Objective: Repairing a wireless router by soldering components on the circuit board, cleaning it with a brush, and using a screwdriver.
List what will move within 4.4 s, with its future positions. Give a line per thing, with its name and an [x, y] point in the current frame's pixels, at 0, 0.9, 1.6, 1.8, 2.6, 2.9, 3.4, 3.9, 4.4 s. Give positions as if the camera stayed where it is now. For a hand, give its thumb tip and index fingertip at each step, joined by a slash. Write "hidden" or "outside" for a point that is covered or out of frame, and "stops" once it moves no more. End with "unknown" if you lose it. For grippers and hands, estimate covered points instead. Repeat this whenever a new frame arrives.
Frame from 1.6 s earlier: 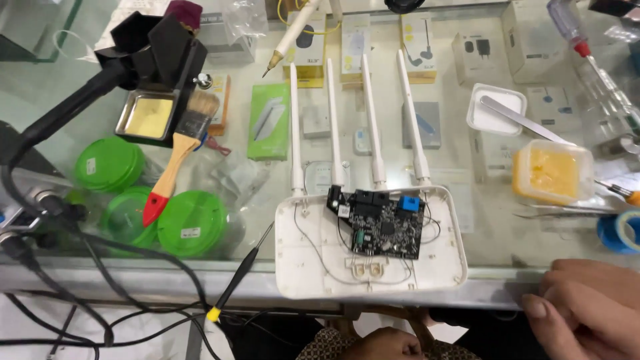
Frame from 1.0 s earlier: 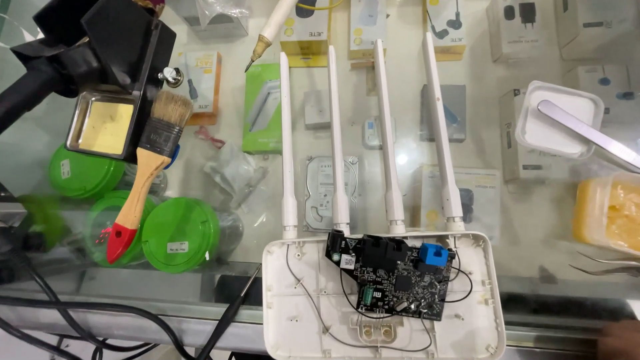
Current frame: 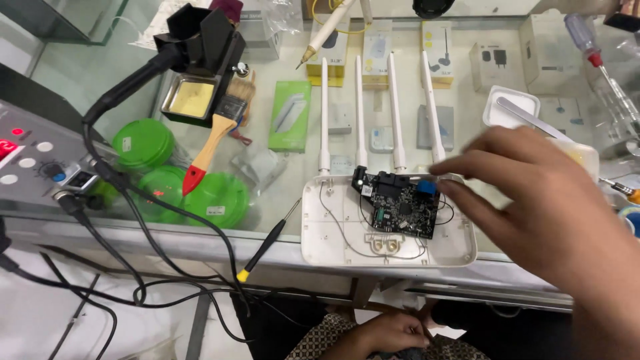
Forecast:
black circuit board: [402, 205] [403, 211] [425, 209] [418, 213] [418, 198] [421, 196] [426, 195] [426, 202] [432, 203]
left hand: [429, 343]/[425, 341] [431, 345]/[425, 346] [430, 346]/[427, 346] [431, 345]/[427, 346] [432, 346]/[429, 346] [431, 348]/[429, 348] [403, 239]/[400, 220] [400, 232]/[402, 233] [399, 229]/[398, 229]
right hand: [444, 188]/[433, 173] [370, 185]/[372, 172] [414, 160]/[397, 160] [437, 142]/[412, 145] [414, 175]/[432, 176] [411, 170]/[431, 173] [491, 259]/[504, 223] [458, 266]/[484, 233] [457, 264]/[485, 232]

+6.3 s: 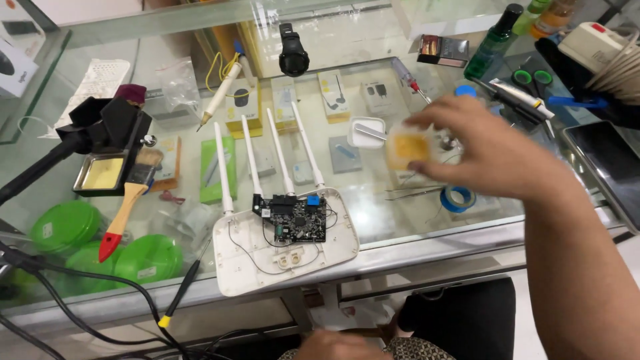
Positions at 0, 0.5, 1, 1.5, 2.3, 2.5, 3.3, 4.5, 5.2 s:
plastic tub of yellow flux: [410, 149] [581, 250] [500, 241] [446, 252] [433, 278] [435, 271] [418, 269] [431, 272] [439, 186]
flat metal spatula: [372, 132] [406, 150] [449, 193] [383, 257] [370, 276] [351, 295] [378, 270] [383, 279] [398, 339]
left hand: [387, 357]/outside [369, 140]/[382, 148] [425, 215]/[429, 209] [342, 255]/[367, 250] [324, 290]/[358, 272] [315, 317]/[329, 295] [334, 296]/[359, 267] [342, 286]/[372, 265] [377, 346]/[386, 348]
right hand: [412, 168]/[403, 129] [585, 278]/[613, 187] [485, 271]/[507, 210] [435, 286]/[443, 223] [440, 315]/[418, 247] [442, 308]/[429, 237] [416, 303]/[412, 236] [423, 301]/[432, 240] [430, 211]/[439, 159]

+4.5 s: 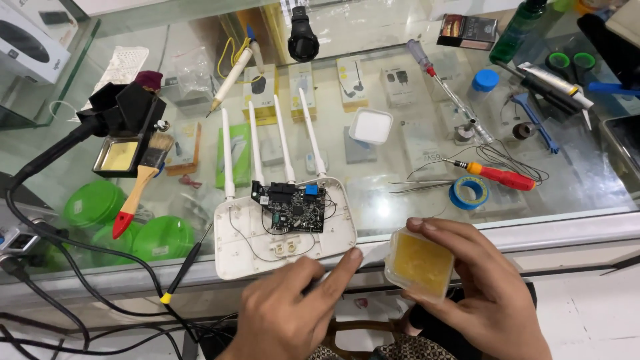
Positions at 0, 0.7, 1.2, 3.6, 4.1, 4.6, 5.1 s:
plastic tub of yellow flux: [420, 264] [441, 174] [406, 118] stops
flat metal spatula: [368, 267] [388, 329] [370, 328] [404, 109] stops
wooden brush with red-tipped handle: [143, 180] [143, 180] [143, 180] [143, 180] [143, 180] [127, 156] [223, 256]
left hand: [325, 271]/[355, 252] [364, 335]/[376, 338] [352, 349]/[366, 330] [356, 335]/[352, 340] [140, 234]/[161, 197] [118, 198]/[126, 180] [228, 277]/[225, 241]
right hand: [410, 293]/[424, 230] [429, 200]/[442, 145] [401, 137]/[425, 95] unknown

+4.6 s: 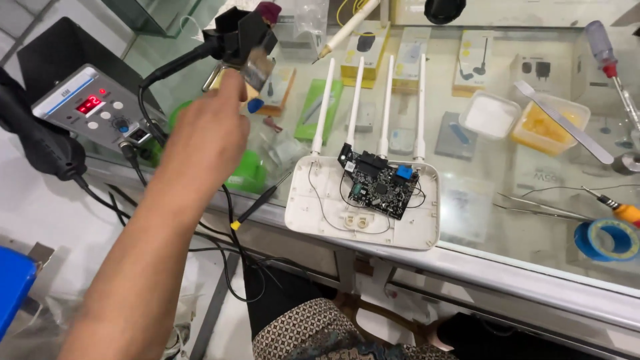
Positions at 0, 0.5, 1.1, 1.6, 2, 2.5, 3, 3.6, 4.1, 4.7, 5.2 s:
black circuit board: [381, 184] [381, 184] [381, 184] [389, 183] [379, 178] [380, 179] [378, 174] stops
white router case with four antennas: [363, 202] [363, 202] [363, 202] [363, 202] [363, 202] [367, 199] [362, 192] [360, 186] stops
wooden brush with red-tipped handle: [243, 85] [316, 214] [301, 166] [325, 178] [342, 209] [361, 197] [359, 205] [371, 214] [333, 175] [351, 201] [337, 201]
left hand: [226, 123]/[236, 107] [315, 237]/[322, 201] [330, 164]/[340, 155] [353, 172]/[353, 173] [375, 200]/[374, 196] [386, 193]/[372, 198] [388, 193]/[376, 200] [385, 198]/[379, 203] [365, 165]/[355, 176] [374, 193]/[363, 199] [367, 195]/[352, 199]

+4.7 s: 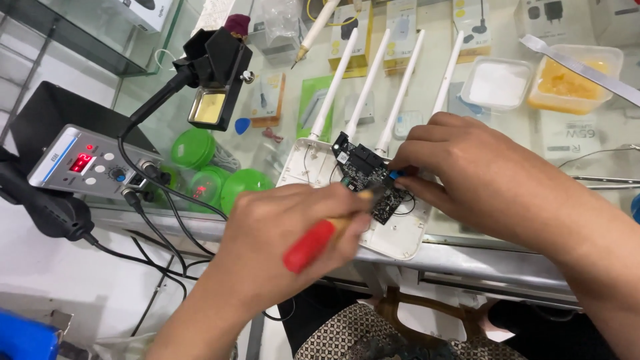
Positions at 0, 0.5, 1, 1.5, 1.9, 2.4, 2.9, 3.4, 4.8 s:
wooden brush with red-tipped handle: [338, 224] [323, 227] [326, 227] [316, 217] [325, 248] [333, 247] [333, 224] [316, 212] [353, 248]
left hand: [359, 214]/[349, 221] [353, 216]/[336, 224] [354, 222]/[335, 227] [348, 216]/[338, 222] [360, 248]/[338, 232] [366, 244]/[344, 236] [363, 219]/[338, 204] [357, 210]/[336, 205] [379, 228]/[360, 244]
right hand: [395, 187]/[395, 177] [393, 188]/[391, 177] [394, 188]/[392, 177] [393, 187]/[389, 175] [393, 186]/[391, 175] [393, 188]/[389, 175] [393, 189]/[393, 177] [396, 187]/[395, 177] [398, 184]/[409, 181]

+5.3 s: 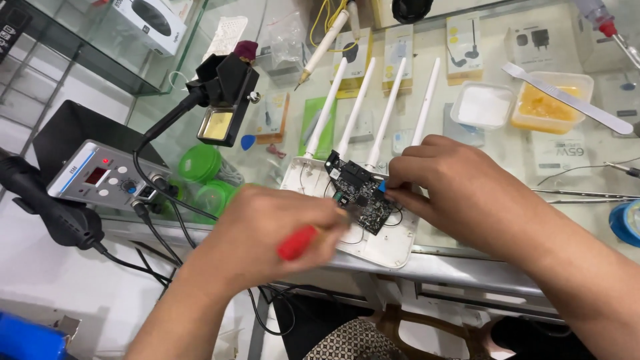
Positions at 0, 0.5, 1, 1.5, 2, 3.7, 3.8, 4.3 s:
white router case with four antennas: [348, 211] [346, 210] [348, 207] [338, 210] [336, 201] [345, 207] stops
wooden brush with red-tipped handle: [318, 230] [307, 230] [295, 204] [315, 284] [370, 264] [440, 333] [438, 328] [440, 324]
left hand: [345, 228]/[342, 233] [331, 220]/[322, 223] [313, 202]/[308, 197] [338, 278]/[330, 251] [344, 262]/[374, 246] [455, 341]/[457, 337] [451, 338]/[444, 346] [451, 333]/[452, 342]
right hand: [389, 198]/[398, 197] [388, 200]/[387, 192] [388, 199]/[384, 188] [398, 182]/[375, 180] [393, 189]/[377, 186] [389, 184]/[401, 182] [391, 186]/[400, 185] [386, 189]/[393, 186]

